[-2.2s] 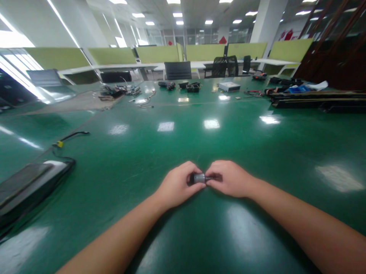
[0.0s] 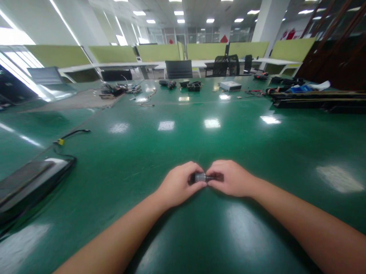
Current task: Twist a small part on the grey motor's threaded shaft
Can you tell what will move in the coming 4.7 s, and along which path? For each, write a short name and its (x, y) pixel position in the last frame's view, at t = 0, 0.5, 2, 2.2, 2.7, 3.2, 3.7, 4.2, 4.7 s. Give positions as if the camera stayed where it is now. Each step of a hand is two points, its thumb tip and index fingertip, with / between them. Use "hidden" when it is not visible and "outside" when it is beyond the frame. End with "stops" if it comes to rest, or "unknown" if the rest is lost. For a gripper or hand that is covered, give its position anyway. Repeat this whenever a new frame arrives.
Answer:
small dark metal nut: (209, 178) (209, 177) (210, 177) (209, 177) (209, 178) (210, 178) (217, 178) (225, 178) (213, 178)
right hand: (210, 183)/(208, 181) (210, 182)/(208, 181) (211, 181)/(208, 179) (209, 181)/(206, 180) (210, 183)/(208, 181) (212, 182)/(210, 181) (220, 182)/(217, 181) (228, 181)/(225, 179) (214, 182)/(213, 181)

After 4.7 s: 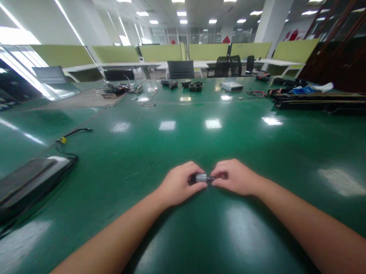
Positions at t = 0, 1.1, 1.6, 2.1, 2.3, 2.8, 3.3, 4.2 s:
small dark metal nut: (213, 179) (209, 178) (215, 178) (225, 177) (225, 177) (217, 178) (209, 179) (208, 178)
right hand: (214, 183)/(212, 182) (211, 183)/(208, 182) (216, 184)/(215, 182) (227, 182)/(226, 180) (227, 183)/(226, 180) (218, 183)/(217, 181) (210, 184)/(207, 182) (209, 182)/(207, 180)

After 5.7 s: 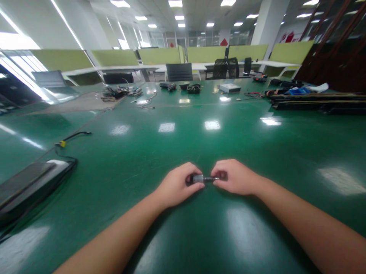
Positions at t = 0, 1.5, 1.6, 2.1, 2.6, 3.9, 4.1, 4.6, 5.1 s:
small dark metal nut: (214, 179) (221, 179) (213, 179) (207, 178) (206, 177) (209, 178) (210, 178) (214, 179) (222, 178)
right hand: (216, 183)/(214, 181) (221, 183)/(219, 181) (214, 183)/(212, 182) (207, 182)/(207, 181) (208, 181)/(206, 180) (209, 183)/(208, 182) (212, 183)/(210, 182) (216, 184)/(215, 182) (225, 181)/(223, 179)

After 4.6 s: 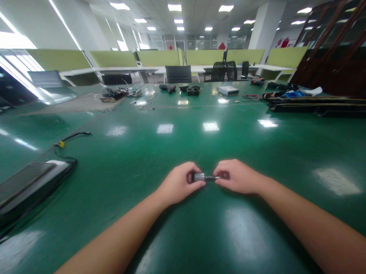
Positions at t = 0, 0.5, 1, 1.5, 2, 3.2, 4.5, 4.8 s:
small dark metal nut: (216, 177) (224, 177) (209, 178) (208, 179) (208, 179) (215, 177) (209, 179) (209, 178)
right hand: (218, 182)/(216, 181) (226, 180)/(224, 178) (208, 183)/(207, 181) (210, 183)/(207, 181) (210, 183)/(209, 182) (218, 181)/(216, 180) (209, 182)/(208, 181) (209, 183)/(208, 181)

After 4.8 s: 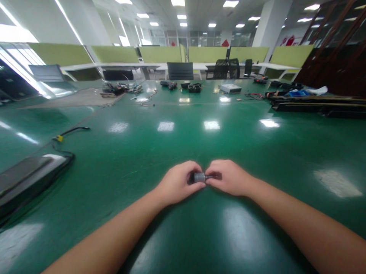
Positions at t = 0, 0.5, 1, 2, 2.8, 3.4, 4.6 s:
small dark metal nut: (208, 177) (208, 177) (210, 178) (213, 176) (218, 175) (207, 178) (206, 177)
right hand: (207, 182)/(206, 180) (209, 182)/(208, 181) (211, 181)/(211, 181) (215, 181)/(214, 180) (220, 178)/(218, 178) (208, 182)/(205, 181) (209, 182)/(206, 179)

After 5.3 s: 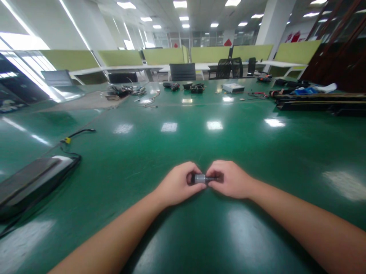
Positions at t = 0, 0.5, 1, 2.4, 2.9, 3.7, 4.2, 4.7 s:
small dark metal nut: (209, 179) (209, 180) (214, 178) (219, 173) (215, 175) (206, 176) stops
right hand: (211, 184)/(209, 181) (212, 186)/(209, 182) (216, 184)/(215, 183) (221, 176)/(220, 176) (217, 178)/(216, 177) (210, 180)/(206, 178) (210, 181)/(208, 178) (210, 182)/(209, 179)

